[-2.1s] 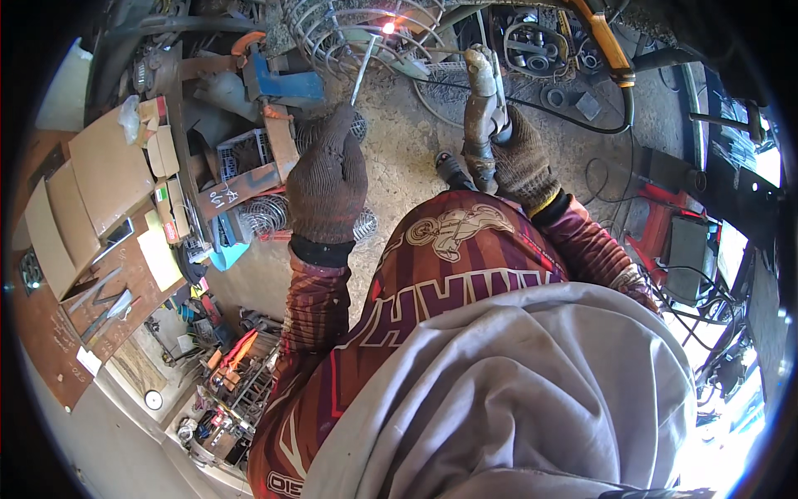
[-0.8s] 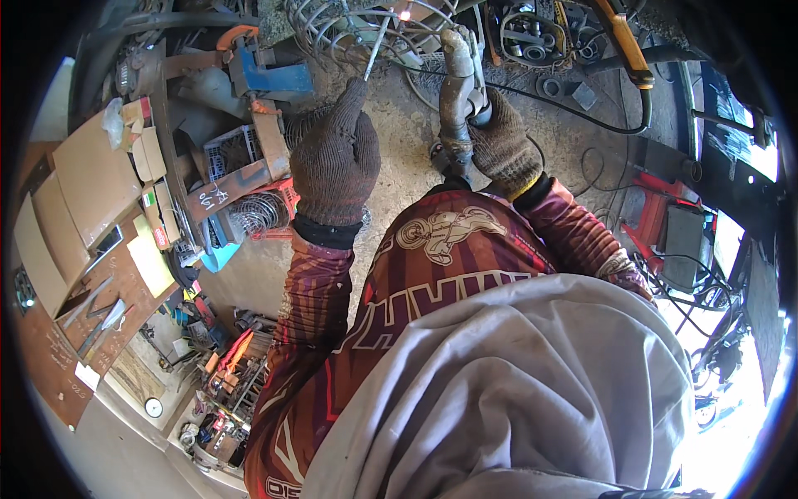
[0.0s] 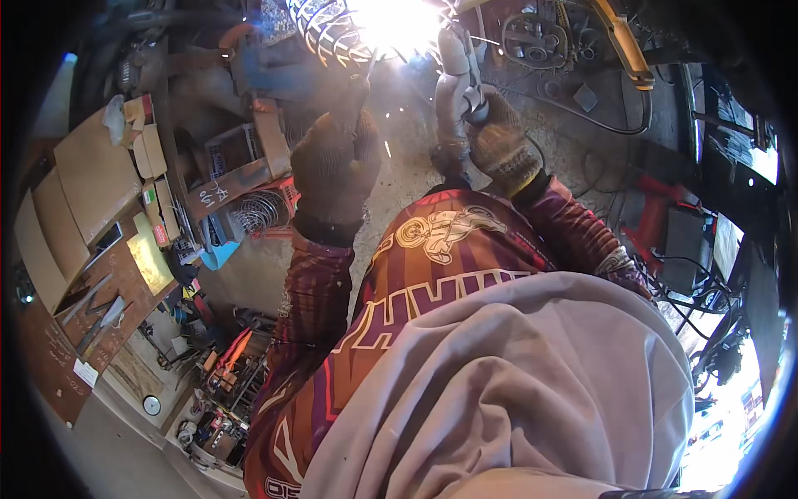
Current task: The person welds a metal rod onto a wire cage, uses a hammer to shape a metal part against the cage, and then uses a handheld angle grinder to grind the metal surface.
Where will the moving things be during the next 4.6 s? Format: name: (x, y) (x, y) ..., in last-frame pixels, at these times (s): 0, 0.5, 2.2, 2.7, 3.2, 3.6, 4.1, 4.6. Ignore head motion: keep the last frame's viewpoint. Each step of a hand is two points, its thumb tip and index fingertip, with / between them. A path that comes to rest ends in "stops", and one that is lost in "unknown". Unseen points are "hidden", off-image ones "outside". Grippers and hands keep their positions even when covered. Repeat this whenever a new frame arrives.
welding electrode holder: (455, 90) (464, 93) (463, 94) (454, 98) (452, 96) (446, 104) (460, 95) (450, 104)
thin metal rod: (370, 65) (376, 52) (382, 52) (384, 52) (381, 68) (384, 61) (388, 52) hidden
left hand: (362, 120)/(360, 83) (365, 118)/(364, 86) (369, 120)/(367, 86) (372, 118)/(368, 83) (372, 119)/(368, 86) (379, 136)/(374, 109) (376, 120)/(374, 85) (374, 121)/(371, 90)
right hand: (460, 115)/(457, 99) (468, 120)/(456, 91) (459, 113)/(461, 96) (448, 124)/(461, 99) (459, 126)/(456, 102) (443, 127)/(441, 108) (450, 125)/(461, 91) (446, 115)/(454, 92)

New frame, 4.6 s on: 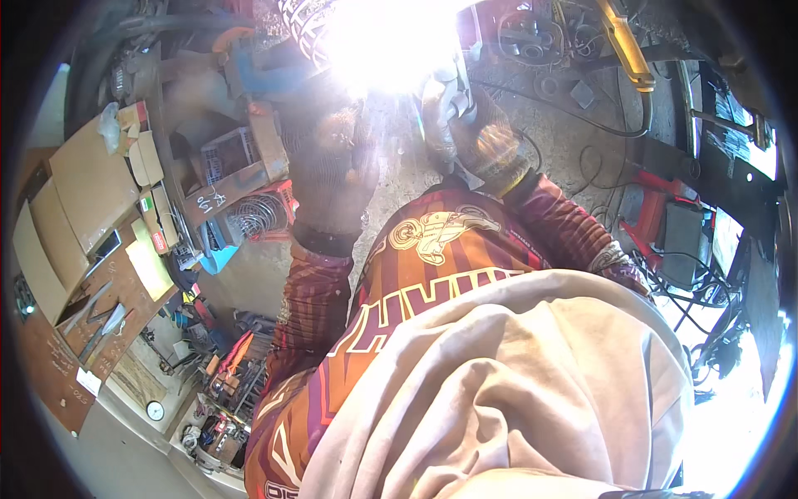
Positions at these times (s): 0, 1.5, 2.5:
welding electrode holder: (441, 102) (494, 108) (500, 151)
left hand: (361, 122)/(358, 91) (328, 146)/(326, 115) (304, 118)/(308, 94)
right hand: (437, 114)/(446, 90) (470, 137)/(492, 107) (483, 175)/(500, 154)

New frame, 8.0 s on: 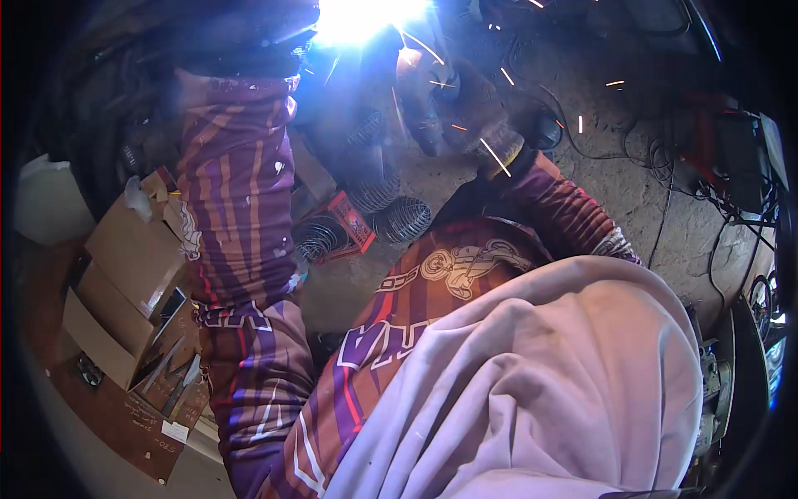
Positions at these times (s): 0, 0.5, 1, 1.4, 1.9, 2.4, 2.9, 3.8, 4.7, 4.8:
welding electrode holder: (416, 90) (445, 71) (463, 79) (621, 102) hidden hidden hidden hidden hidden hidden
thin metal rod: hidden hidden hidden hidden hidden (295, 166) (365, 205) (382, 171) hidden hidden
right hand: (423, 93)/(427, 62) (429, 98)/(445, 67) (450, 110)/(462, 82) (556, 105)/(582, 70) unknown

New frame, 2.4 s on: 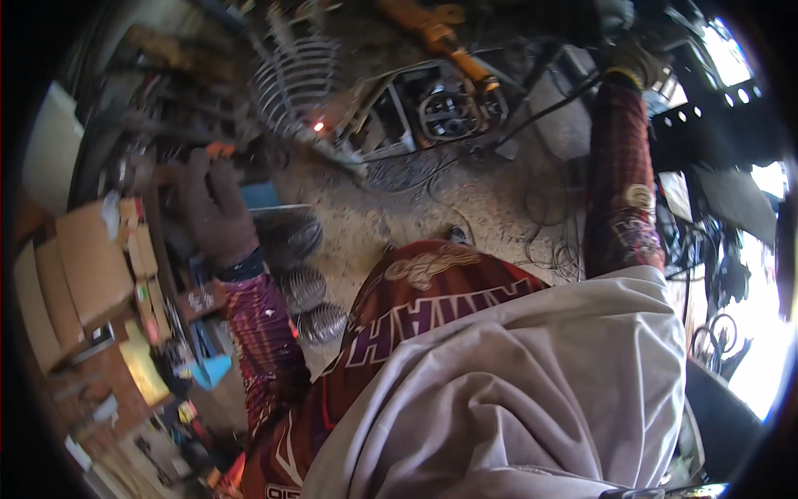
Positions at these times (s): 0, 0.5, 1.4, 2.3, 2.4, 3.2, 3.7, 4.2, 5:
welding electrode holder: (620, 52) (615, 31) (595, 35) (595, 35) (595, 35) hidden hidden hidden hidden
thin metal rod: (279, 207) (306, 256) (320, 242) hidden hidden (198, 120) (259, 19) hidden hidden
left hand: (223, 162)/(206, 148) (249, 220)/(237, 213) (207, 241)/(217, 218) (348, 304)/(345, 305) (356, 313)/(352, 313) (214, 119)/(214, 115) (268, 31)/(262, 31) (271, 33)/(272, 36) (256, 149)/(260, 143)
right hand: (643, 26)/(656, 49) (598, 30)/(622, 44) (362, 245)/(362, 236) (445, 70)/(451, 51) (451, 61)/(456, 45) (456, 110)/(461, 105) (440, 186)/(453, 178) (421, 190)/(436, 184) (331, 182)/(337, 127)

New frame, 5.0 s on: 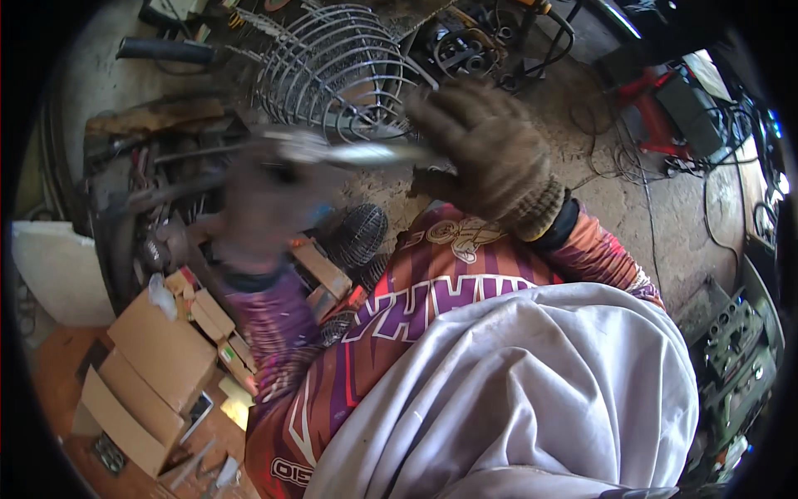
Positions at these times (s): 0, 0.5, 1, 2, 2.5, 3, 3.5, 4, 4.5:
thin metal rod: hidden (242, 118) (241, 63) (238, 70) (238, 67) (235, 72) (246, 67) (241, 68) (235, 66)
dome-shaped wire cage: (334, 72) (334, 72) (324, 97) (322, 106) (321, 105) (318, 108) (325, 101) stops
steel hammer: (355, 153) (435, 173) (409, 139) (405, 158) (400, 145) (463, 101) (461, 94) (477, 98) (474, 113)
left hand: (319, 162)/(319, 153) (280, 99)/(269, 101) (270, 38)/(244, 65) (267, 53)/(249, 65) (277, 48)/(252, 75) (269, 55)/(247, 68) (280, 47)/(256, 66) (276, 49)/(252, 73) (265, 54)/(247, 69)
right hand: (430, 166)/(419, 97) (442, 197)/(431, 159) (412, 162)/(410, 121) (408, 165)/(404, 130) (411, 161)/(407, 122) (453, 128)/(443, 110) (456, 94)/(444, 101) (493, 86)/(468, 91) (485, 75)/(463, 91)

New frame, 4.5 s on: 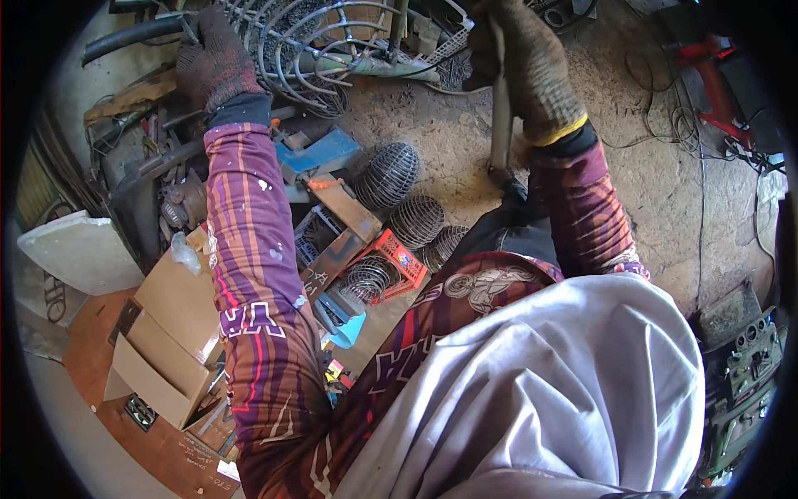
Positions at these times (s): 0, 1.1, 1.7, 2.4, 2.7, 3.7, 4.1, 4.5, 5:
thin metal rod: (188, 30) (189, 39) (194, 39) (190, 48) (187, 52) (182, 73) stops
dome-shaped wire cage: (307, 42) (298, 33) (307, 28) (304, 31) (299, 30) (292, 27) (294, 25) stops
steel hammer: (499, 44) (485, 25) (478, 4) (500, 23) (486, 15) (461, 35) (421, 28) (434, 21) (438, 13)
left hand: (216, 9)/(209, 27) (218, 9)/(212, 23) (217, 11)/(216, 17) (213, 19)/(210, 28) (209, 26)/(209, 26) (205, 41)/(204, 37) (201, 41)/(207, 36) (206, 34)/(209, 31) (207, 33)/(211, 27)
right hand: outside/(482, 15) outside/(457, 14) outside outside/(472, 15) outside/(461, 24) (438, 55)/(438, 10) (435, 36)/outside (441, 27)/outside (440, 18)/outside

